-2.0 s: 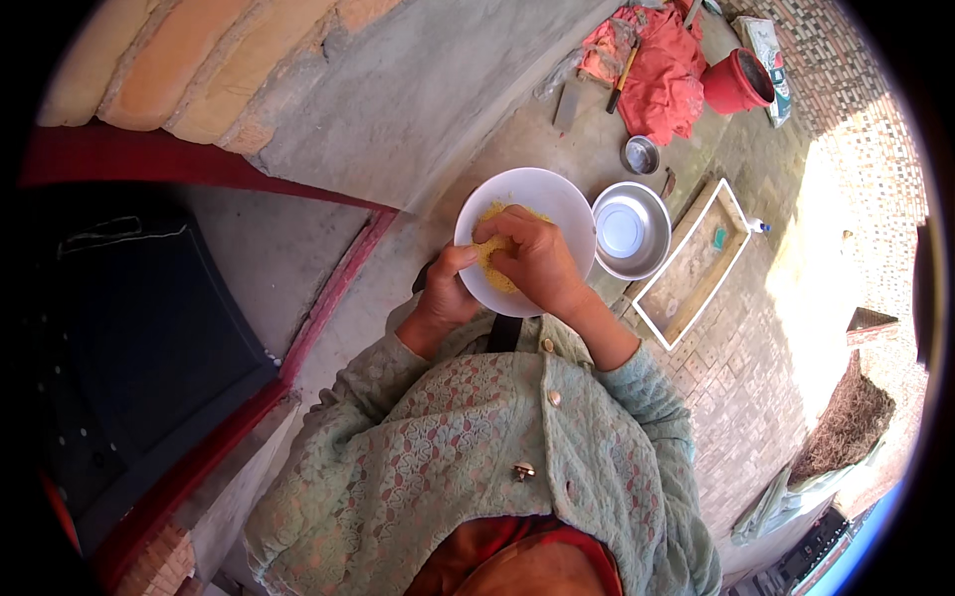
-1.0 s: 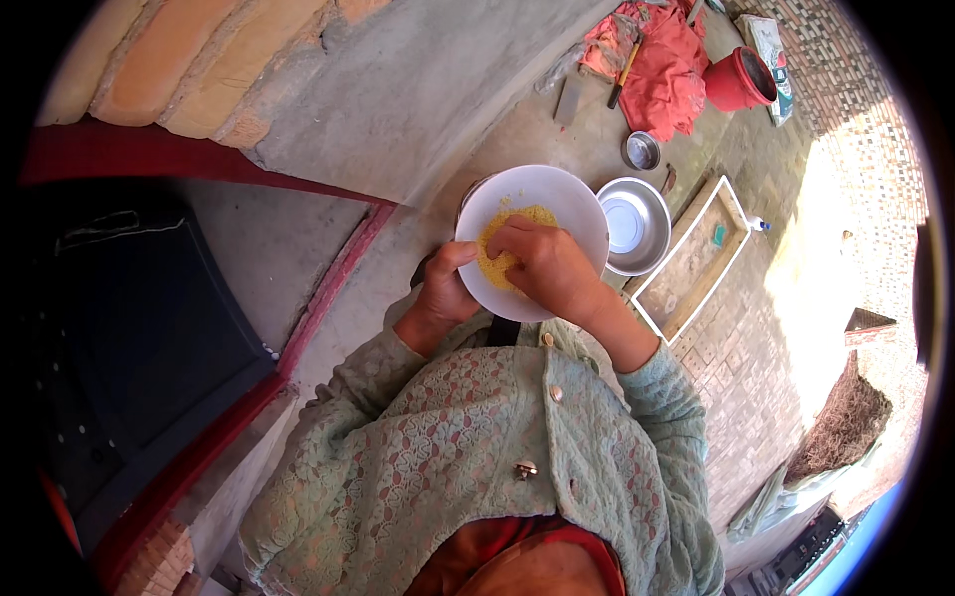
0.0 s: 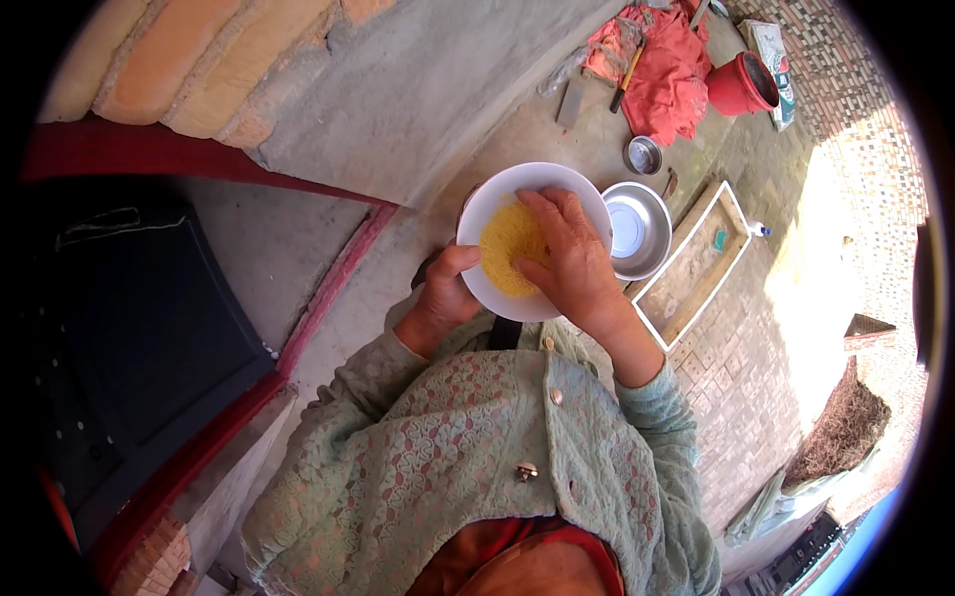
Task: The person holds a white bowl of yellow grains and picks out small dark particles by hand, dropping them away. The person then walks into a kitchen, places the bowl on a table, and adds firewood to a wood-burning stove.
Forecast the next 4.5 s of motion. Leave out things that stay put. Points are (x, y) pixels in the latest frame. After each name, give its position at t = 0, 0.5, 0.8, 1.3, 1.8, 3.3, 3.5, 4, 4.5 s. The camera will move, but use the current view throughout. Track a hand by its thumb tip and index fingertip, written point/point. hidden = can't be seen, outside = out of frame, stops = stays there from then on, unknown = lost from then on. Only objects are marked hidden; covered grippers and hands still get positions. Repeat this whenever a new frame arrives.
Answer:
white bowl of yellow grains: (533, 241) (529, 244) (525, 242) (529, 244) (535, 249) (529, 247) (506, 234) (521, 246) (527, 250)
left hand: (472, 246)/(512, 216) (466, 247)/(509, 223) (462, 249)/(507, 214) (465, 255)/(509, 216) (475, 260)/(514, 222) (472, 259)/(510, 220) (452, 253)/(487, 210) (463, 263)/(497, 220) (474, 266)/(505, 219)
right hand: (531, 259)/(531, 197) (549, 244)/(532, 235) (575, 233)/(551, 200) (575, 247)/(563, 230) (569, 271)/(569, 266) (583, 253)/(590, 246) (620, 247)/(627, 244) (533, 257)/(534, 251) (538, 258)/(535, 251)

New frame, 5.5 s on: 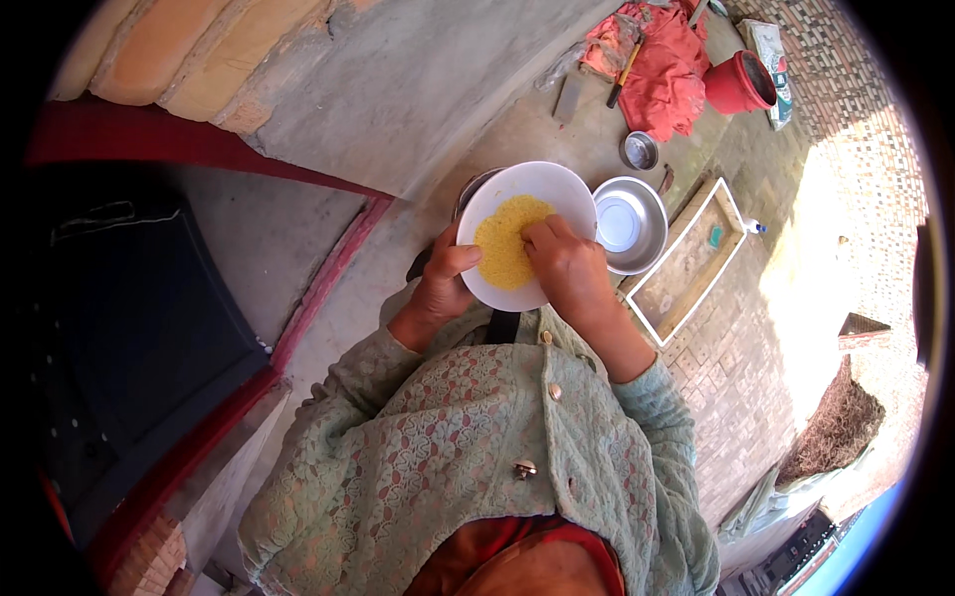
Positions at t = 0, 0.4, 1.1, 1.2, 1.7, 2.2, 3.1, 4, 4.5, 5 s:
white bowl of yellow grains: (527, 235) (523, 231) (527, 234) (524, 229) (524, 230) (520, 227) (512, 221) (530, 238) (517, 232) (511, 235)
right hand: (535, 248)/(535, 240) (555, 231)/(550, 241) (544, 236)/(546, 234) (559, 229)/(556, 231) (568, 229)/(548, 245) (561, 234)/(546, 247) (610, 243)/(622, 240) (513, 226)/(519, 223) (573, 230)/(561, 238) (579, 236)/(563, 245)

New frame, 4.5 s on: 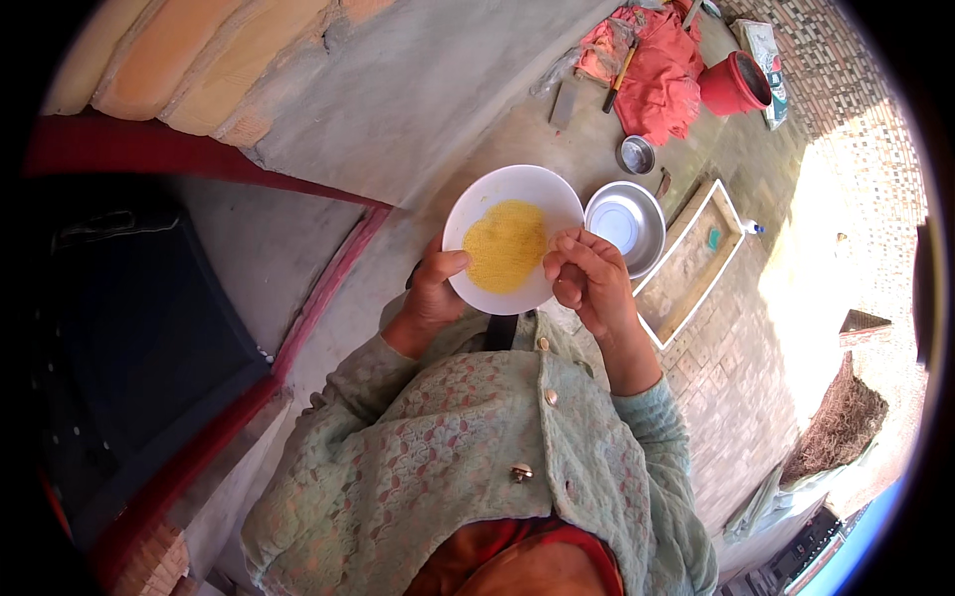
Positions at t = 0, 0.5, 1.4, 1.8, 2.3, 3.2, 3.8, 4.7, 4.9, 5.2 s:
white bowl of yellow grains: (513, 240) (508, 243) (470, 267) (452, 289) (427, 294) (437, 304) (438, 308) (447, 326) (437, 336) (398, 338)
left hand: (460, 254)/(494, 216) (454, 257)/(484, 219) (405, 284)/(438, 243) (402, 298)/(431, 271) (379, 310)/(405, 280) (386, 328)/(414, 289) (389, 334)/(416, 292) (399, 353)/(424, 313) (392, 365)/(414, 325) (357, 364)/(376, 332)
right hand: (569, 237)/(557, 245) (575, 242)/(559, 252) (583, 250)/(591, 249) (476, 306)/(477, 287) (425, 304)/(408, 283) (455, 313)/(452, 308) (467, 313)/(467, 309) (476, 340)/(475, 334) (461, 350)/(458, 345) (446, 333)/(447, 327)

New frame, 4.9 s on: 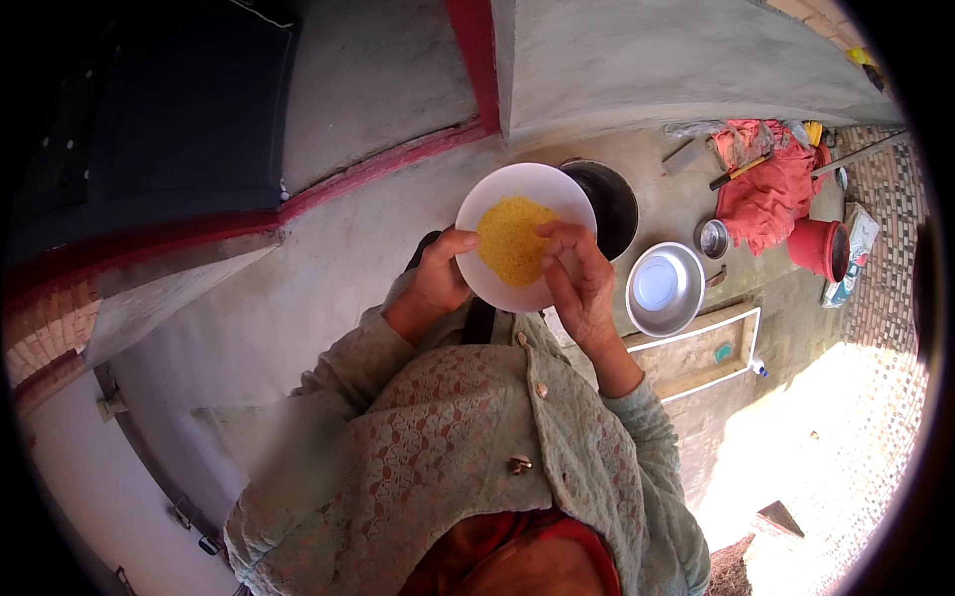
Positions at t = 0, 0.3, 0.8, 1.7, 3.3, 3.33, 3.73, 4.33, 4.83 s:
white bowl of yellow grains: (525, 237) (478, 219) (322, 162) (257, 122) outside outside outside outside outside
left hand: (468, 234)/(505, 216) (419, 218)/(457, 202) (275, 176)/(310, 156) (215, 153)/(250, 129) outside outside outside outside outside
right hand: (549, 260)/(553, 252) (544, 237)/(552, 230) (576, 230)/(591, 217) (324, 80)/(333, 98) outside outside outside outside unknown

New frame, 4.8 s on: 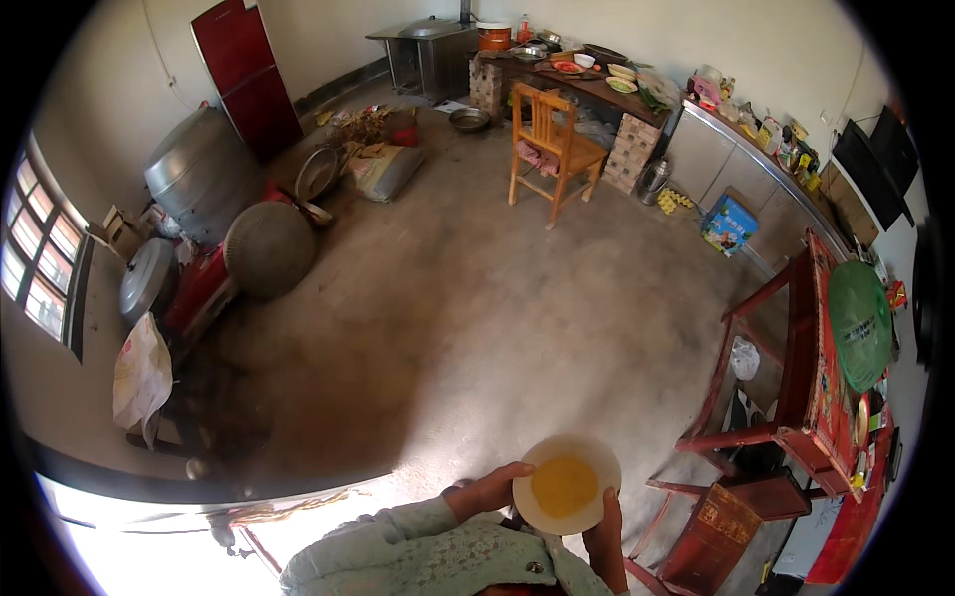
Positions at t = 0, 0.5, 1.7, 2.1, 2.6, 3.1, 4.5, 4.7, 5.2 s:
white bowl of yellow grains: (566, 484) (629, 364) (679, 228) (683, 201) (705, 180) (706, 153) (723, 134) (725, 130) (724, 123)
left hand: (531, 464)/(556, 472) (596, 358)/(611, 362) (659, 218)/(659, 233) (664, 191)/(668, 204) (690, 165)/(694, 181) (695, 142)/(695, 153) (714, 127)/(716, 132) (715, 123)/(717, 129) (718, 118)/(717, 121)
right hand: (610, 487)/(591, 474) (670, 354)/(644, 350) (706, 219)/(684, 225) (707, 198)/(689, 201) (727, 183)/(711, 184) (721, 151)/(709, 157) (747, 131)/(746, 129) (750, 135)/(751, 133) (750, 133)/(756, 128)

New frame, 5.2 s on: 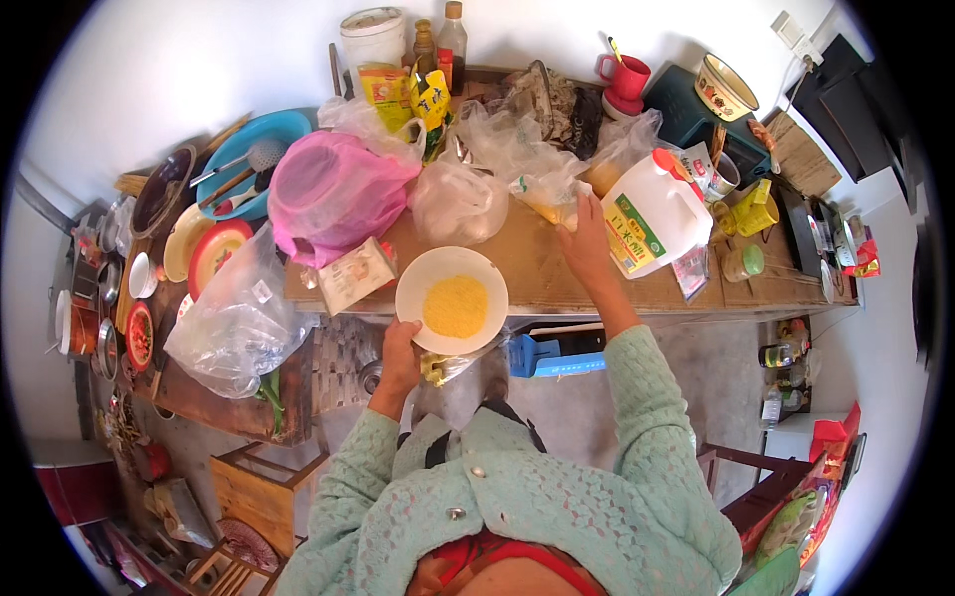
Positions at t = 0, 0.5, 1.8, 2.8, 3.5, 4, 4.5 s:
white bowl of yellow grains: (451, 299) (471, 280) (475, 266) (310, 458) (226, 477) (199, 428) (194, 385)
small clear plastic bag of yellow grain: (548, 203) (549, 222) (576, 271) (409, 430) (238, 448) (224, 409) (224, 407)
left hand: (417, 323)/(424, 302) (439, 299)/(445, 288) (451, 298)/(450, 281) (312, 493)/(303, 474) (235, 505)/(231, 492) (205, 449)/(204, 439) (200, 404)/(198, 397)
right hand: (562, 228)/(582, 193) (565, 207)/(572, 197) (613, 274)/(612, 244) (450, 415)/(431, 398) (251, 443)/(241, 423) (246, 414)/(224, 395) (290, 479)/(272, 460)

